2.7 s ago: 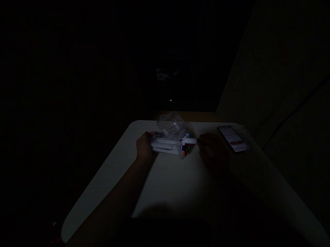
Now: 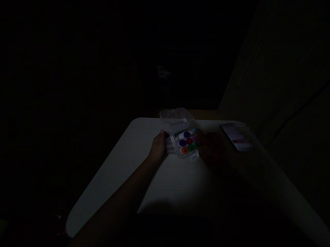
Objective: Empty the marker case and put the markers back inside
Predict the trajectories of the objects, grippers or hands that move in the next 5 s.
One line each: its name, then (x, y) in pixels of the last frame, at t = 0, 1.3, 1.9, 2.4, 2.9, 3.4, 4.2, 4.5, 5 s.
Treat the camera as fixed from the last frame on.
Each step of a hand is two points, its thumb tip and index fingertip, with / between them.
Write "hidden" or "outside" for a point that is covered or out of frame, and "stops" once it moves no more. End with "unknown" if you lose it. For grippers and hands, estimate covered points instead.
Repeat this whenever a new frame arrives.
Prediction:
clear plastic marker case: (179, 141) (191, 141) (192, 141) (194, 141) (195, 141) (195, 140) stops
left hand: (168, 129)/(170, 137) (192, 161)/(188, 149) (193, 162)/(186, 149) stops
right hand: (196, 147)/(191, 132) (201, 143)/(206, 125) (200, 146)/(208, 120) unknown

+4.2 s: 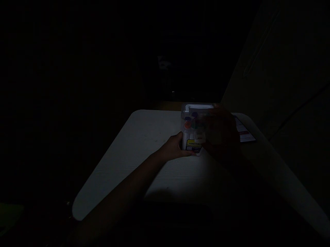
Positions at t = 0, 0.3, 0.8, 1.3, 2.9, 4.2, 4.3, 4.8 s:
clear plastic marker case: (196, 130) (197, 130) (196, 129) (196, 130) (194, 122) stops
left hand: (196, 155)/(190, 141) (196, 155)/(190, 142) (197, 155)/(190, 141) (196, 154)/(189, 142) (171, 135)/(170, 125) (169, 134)/(166, 126) stops
right hand: (198, 136)/(197, 119) (197, 132)/(197, 118) (199, 128)/(196, 119) (199, 128)/(198, 121) unknown

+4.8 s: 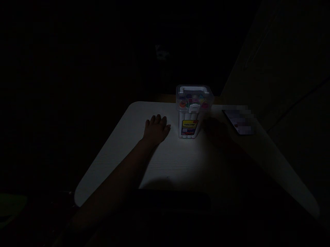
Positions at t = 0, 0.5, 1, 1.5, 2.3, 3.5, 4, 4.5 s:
left hand: (168, 125)/(164, 118) (168, 125)/(165, 118) (170, 119)/(172, 116) (184, 136)/(185, 118) (190, 136)/(186, 120) unknown
right hand: (204, 125)/(201, 120) (205, 126)/(202, 121) (206, 126)/(203, 121) (206, 125)/(204, 120) (206, 121)/(203, 97) (202, 120)/(192, 104) (206, 119)/(195, 108) (206, 124)/(196, 119)

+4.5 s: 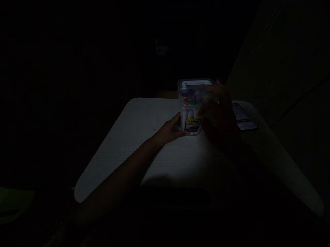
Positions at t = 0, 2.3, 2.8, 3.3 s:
clear plastic marker case: (195, 109) (197, 121) (197, 117) (185, 117)
left hand: (190, 134)/(187, 115) (192, 144)/(191, 126) (189, 138)/(187, 119) (173, 126)/(167, 109)
right hand: (205, 119)/(195, 114) (193, 107)/(185, 101) (213, 103)/(201, 95) (207, 107)/(202, 103)

